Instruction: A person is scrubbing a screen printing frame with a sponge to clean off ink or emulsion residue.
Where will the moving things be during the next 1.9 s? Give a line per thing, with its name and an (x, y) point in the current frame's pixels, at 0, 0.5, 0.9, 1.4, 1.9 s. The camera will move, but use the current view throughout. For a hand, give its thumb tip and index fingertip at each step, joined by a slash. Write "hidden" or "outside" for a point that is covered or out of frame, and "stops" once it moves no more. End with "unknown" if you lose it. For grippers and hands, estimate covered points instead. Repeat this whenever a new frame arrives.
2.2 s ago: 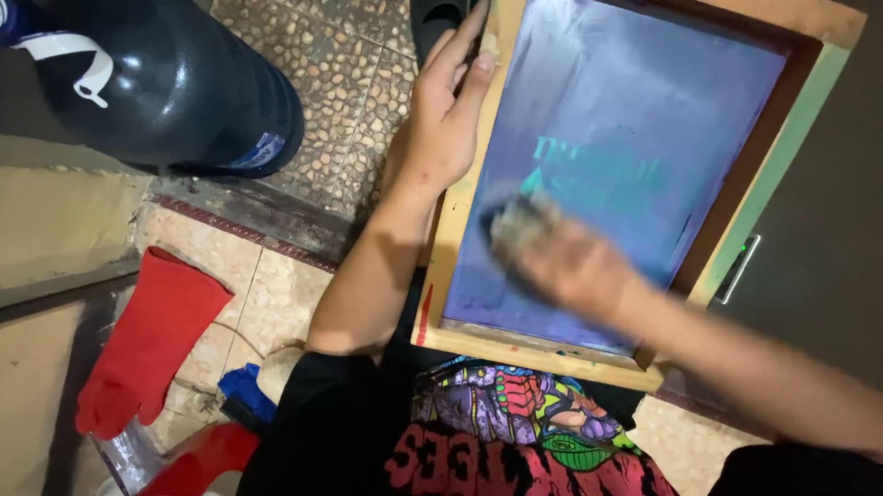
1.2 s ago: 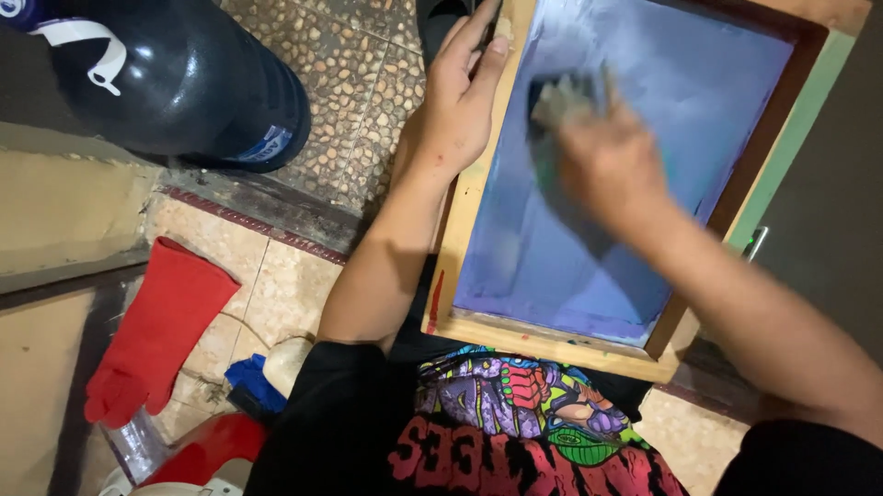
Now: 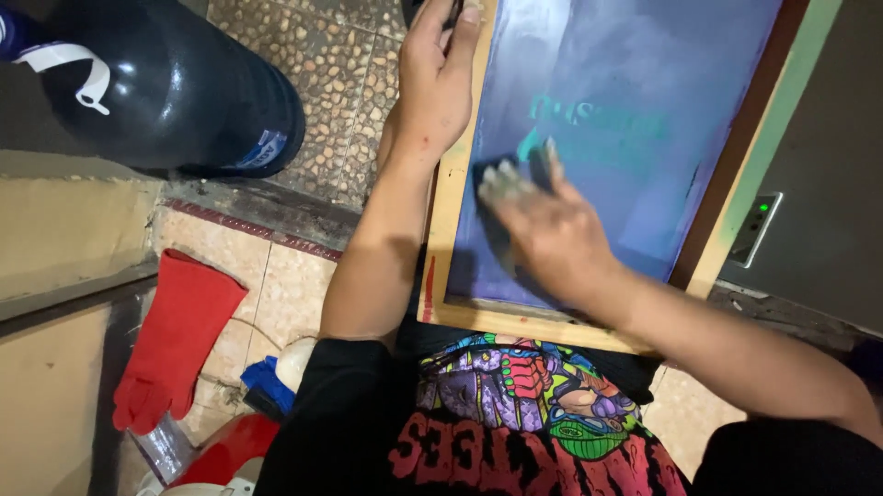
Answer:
wooden screen printing frame with blue mesh: (607, 130) (600, 77) (593, 74) (614, 81) (609, 80)
small black sponge: (497, 179) (497, 113) (470, 179) (507, 61) (471, 235)
left hand: (469, 9)/outside outside outside outside outside
right hand: (520, 220)/(483, 188) (521, 140)/(483, 129) (478, 214)/(464, 197) (501, 89)/(496, 67) (502, 263)/(468, 242)

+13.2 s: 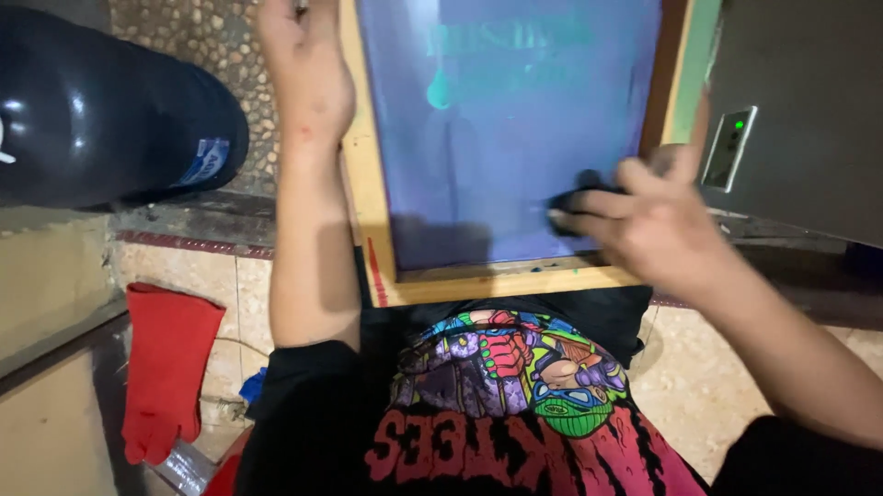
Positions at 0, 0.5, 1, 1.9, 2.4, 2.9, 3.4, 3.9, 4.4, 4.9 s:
small black sponge: (579, 204) (490, 207) (508, 195) (429, 185) (528, 182) (578, 186) (470, 197) (446, 108) (405, 41) (419, 52)
right hand: (603, 206)/(558, 199) (471, 234)/(469, 234) (481, 213)/(483, 214) (428, 200)/(431, 208) (530, 205)/(510, 180) (578, 200)/(564, 176) (463, 196)/(461, 189) (463, 132)/(447, 119) (428, 61)/(420, 61) (449, 64)/(438, 59)

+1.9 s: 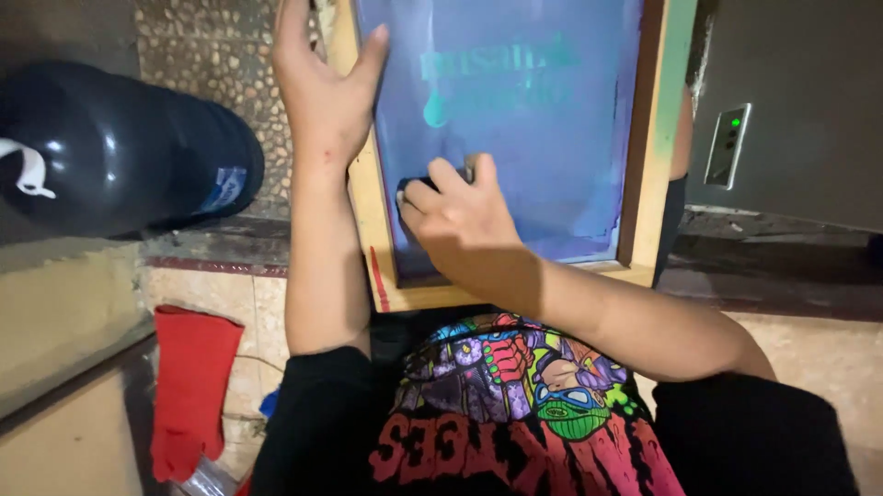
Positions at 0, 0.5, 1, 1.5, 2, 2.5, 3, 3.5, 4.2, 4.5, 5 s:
small black sponge: (422, 193) (516, 186) (565, 187) (461, 201) (433, 121) (391, 64) (406, 73) (430, 253) (420, 214) (410, 176) (416, 220)
left hand: (377, 25)/outside (357, 26)/outside (362, 30)/outside (367, 29)/outside (368, 28)/outside (363, 22)/outside (353, 13)/outside (340, 18)/outside stops
right hand: (421, 207)/(425, 214) (520, 207)/(500, 185) (567, 200)/(551, 178) (454, 201)/(452, 195) (451, 142)/(435, 131) (413, 80)/(406, 80) (434, 82)/(423, 78) (432, 262)/(435, 266) (440, 221)/(434, 221) (445, 186)/(433, 184) (415, 222)/(432, 240)

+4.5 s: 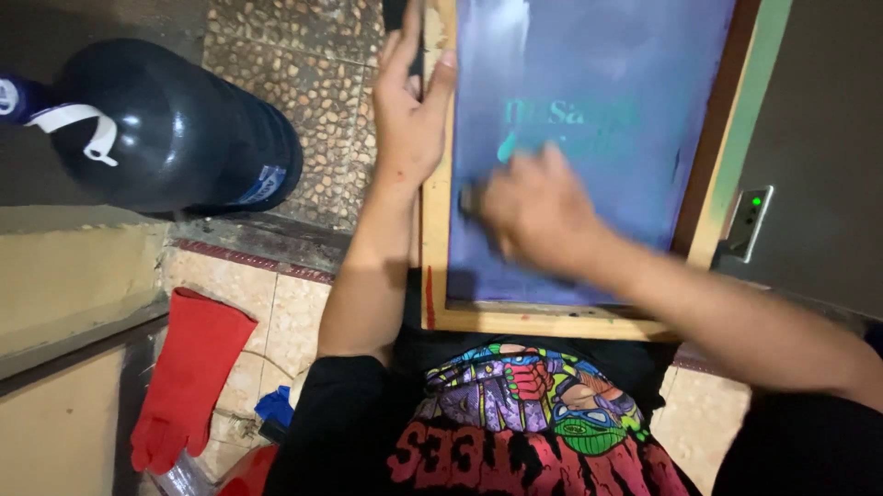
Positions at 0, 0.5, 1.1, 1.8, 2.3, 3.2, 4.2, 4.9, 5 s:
small black sponge: (475, 198) (476, 241) (489, 224) (508, 237) (550, 233) (516, 221) (543, 210) (487, 204) (530, 238)
left hand: (449, 52)/outside (446, 53)/(439, 15) (479, 75)/(417, 1) (462, 65)/outside (460, 70)/outside (462, 67)/outside (459, 69)/(414, 8) (455, 69)/(407, 5) (459, 71)/(416, 13)
right hand: (506, 213)/(496, 210) (476, 242)/(488, 262) (494, 216)/(514, 247) (520, 246)/(515, 254) (573, 238)/(578, 252) (513, 222)/(506, 221) (540, 220)/(534, 217) (490, 216)/(472, 200) (524, 253)/(515, 239)

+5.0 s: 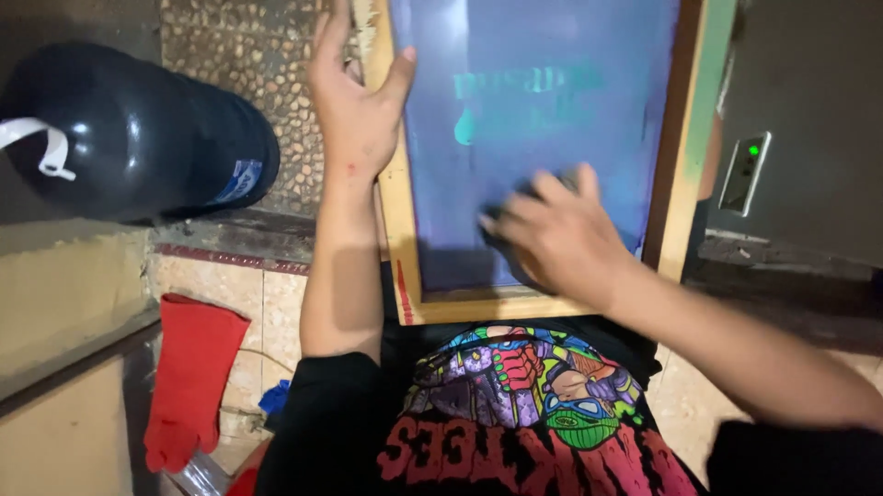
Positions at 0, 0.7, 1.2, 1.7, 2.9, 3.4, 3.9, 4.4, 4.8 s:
small black sponge: (505, 218) (506, 142) (530, 137) (538, 218) (520, 232) (602, 245) (442, 259) (617, 200) outside
left hand: (409, 43)/outside (418, 40)/outside (412, 37)/outside (402, 38)/outside (395, 35)/(373, 0) unknown
right hand: (500, 234)/(488, 221) (520, 165)/(514, 157) (536, 158)/(523, 147) (557, 219)/(536, 200) (515, 251)/(518, 258) (598, 270)/(583, 261) (457, 257)/(468, 274) (618, 206)/(625, 193) (667, 3)/outside

